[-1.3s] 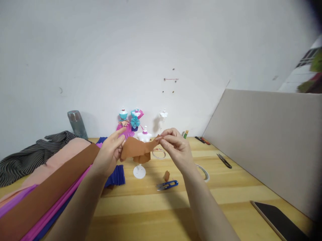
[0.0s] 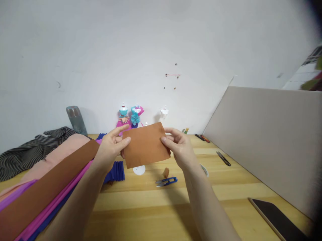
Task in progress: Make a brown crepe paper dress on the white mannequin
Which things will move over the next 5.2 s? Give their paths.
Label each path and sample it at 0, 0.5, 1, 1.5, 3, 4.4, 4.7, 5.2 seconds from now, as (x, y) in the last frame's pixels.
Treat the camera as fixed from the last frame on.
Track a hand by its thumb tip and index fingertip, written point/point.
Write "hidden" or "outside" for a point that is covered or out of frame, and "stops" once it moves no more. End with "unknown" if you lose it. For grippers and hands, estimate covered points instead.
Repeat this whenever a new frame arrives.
left hand: (132, 137)/(129, 126) (128, 137)/(128, 122) (130, 140)/(133, 142) (135, 139)/(136, 136) (131, 138)/(134, 133) (136, 139)/(135, 139) (135, 139)/(133, 140) (133, 138)/(133, 137)
right hand: (161, 137)/(160, 133) (165, 142)/(159, 134) (159, 139)/(159, 145) (157, 139)/(156, 142) (162, 137)/(160, 137) (157, 137)/(158, 138) (158, 136)/(159, 138) (157, 135)/(158, 134)

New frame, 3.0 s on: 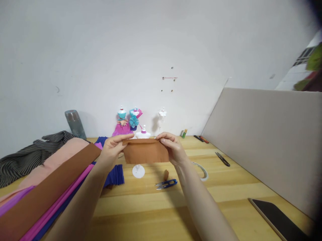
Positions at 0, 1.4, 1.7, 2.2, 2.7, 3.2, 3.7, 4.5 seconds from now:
brown rectangular crepe sheet: (145, 151) (143, 149) (143, 147) (141, 144) (141, 141) (141, 142) (142, 144) (140, 137)
left hand: (129, 141)/(133, 136) (134, 142)/(133, 141) (133, 142)/(131, 143) (131, 141)/(131, 140) (132, 139)/(131, 136) (133, 141)/(132, 138) (133, 142)/(132, 140) (135, 142)/(134, 135)
right hand: (160, 140)/(158, 140) (155, 140)/(156, 140) (156, 138)/(157, 140) (155, 137)/(156, 136) (153, 138)/(154, 134) (154, 137)/(154, 135) (157, 137)/(155, 137) (154, 140)/(151, 137)

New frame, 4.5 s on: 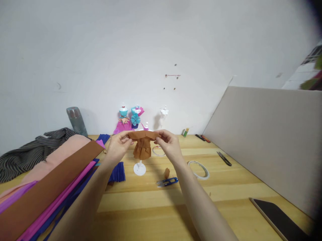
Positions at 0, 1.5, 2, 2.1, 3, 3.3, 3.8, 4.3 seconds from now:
brown rectangular crepe sheet: (142, 135) (142, 142) (137, 145) (137, 145) (136, 145) (137, 145) (145, 143) (144, 146)
white mannequin with brown skirt: (142, 148) (142, 148) (142, 158) (141, 159) (140, 158) (140, 156) (144, 156) (142, 158)
left hand: (137, 139)/(136, 133) (139, 142)/(136, 130) (138, 141)/(132, 125) (138, 141)/(131, 125) (136, 140)/(134, 131) (138, 140)/(135, 131) (135, 147)/(138, 134) (139, 151)/(142, 135)
right hand: (156, 138)/(153, 135) (147, 145)/(146, 134) (143, 150)/(141, 134) (143, 151)/(141, 134) (141, 148)/(140, 136) (142, 146)/(141, 137) (147, 147)/(145, 137) (146, 148)/(144, 140)

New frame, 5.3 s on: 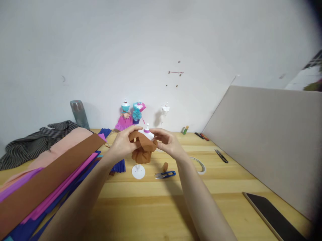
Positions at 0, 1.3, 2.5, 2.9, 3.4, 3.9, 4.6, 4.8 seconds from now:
brown rectangular crepe sheet: (144, 141) (151, 144) (136, 199) (135, 202) (136, 200) (137, 202) (139, 212) (139, 212)
dark blue crepe strip: (118, 167) (118, 167) (108, 179) (69, 142) (62, 183) (52, 180) stops
left hand: (143, 141)/(143, 130) (145, 144)/(147, 132) (110, 180)/(109, 173) (88, 130)/(84, 129) (91, 142)/(91, 136) (135, 200)/(139, 185) (131, 204)/(134, 195) (128, 202)/(133, 196)
right hand: (153, 143)/(148, 132) (161, 145)/(162, 145) (146, 196)/(152, 194) (147, 198)/(154, 197) (147, 196)/(152, 195) (150, 196)/(148, 195) (152, 198)/(150, 195) (152, 195)/(155, 200)

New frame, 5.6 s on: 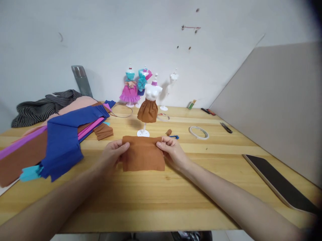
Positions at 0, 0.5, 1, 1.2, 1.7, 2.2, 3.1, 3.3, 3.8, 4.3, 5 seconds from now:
brown rectangular crepe sheet: (143, 154) (144, 154) (143, 152) (144, 155) (144, 154) (145, 154) (145, 156) (145, 156) (142, 146) (150, 102) (150, 97)
left hand: (134, 144)/(138, 143) (131, 143)/(133, 139) (134, 145)/(136, 139) (135, 148)/(134, 142) (134, 148)/(133, 142) (131, 147)/(132, 142) (133, 145)/(132, 143) (136, 151)/(134, 150) (133, 142)/(130, 143) (139, 98)/(137, 98) (143, 92)/(142, 92)
right hand: (156, 143)/(157, 147) (159, 143)/(158, 140) (158, 145)/(155, 139) (157, 144)/(156, 140) (159, 143)/(158, 139) (162, 145)/(160, 142) (158, 143)/(158, 139) (156, 144)/(155, 138) (156, 140)/(158, 140) (167, 98)/(167, 96) (163, 93)/(163, 94)

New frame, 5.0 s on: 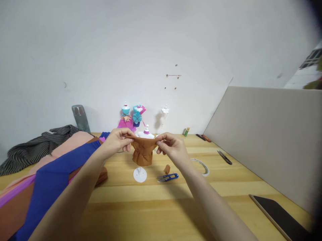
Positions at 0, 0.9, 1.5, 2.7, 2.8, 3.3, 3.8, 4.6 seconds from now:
brown rectangular crepe sheet: (144, 145) (144, 142) (145, 143) (144, 150) (145, 151) (142, 174) (139, 224) (141, 238)
white mannequin with brown skirt: (143, 152) (144, 151) (145, 151) (145, 159) (145, 160) (153, 178) (154, 213) (150, 214)
left hand: (137, 141)/(136, 139) (139, 142)/(141, 134) (141, 143)/(143, 129) (145, 146)/(141, 128) (143, 145)/(140, 131) (126, 138)/(127, 134) (125, 196)/(128, 192) (127, 199)/(130, 195)
right hand: (156, 142)/(156, 142) (153, 142)/(151, 134) (151, 144)/(152, 129) (145, 155)/(142, 144) (145, 155)/(142, 145) (144, 181)/(141, 177) (144, 223)/(141, 221) (145, 232)/(133, 220)

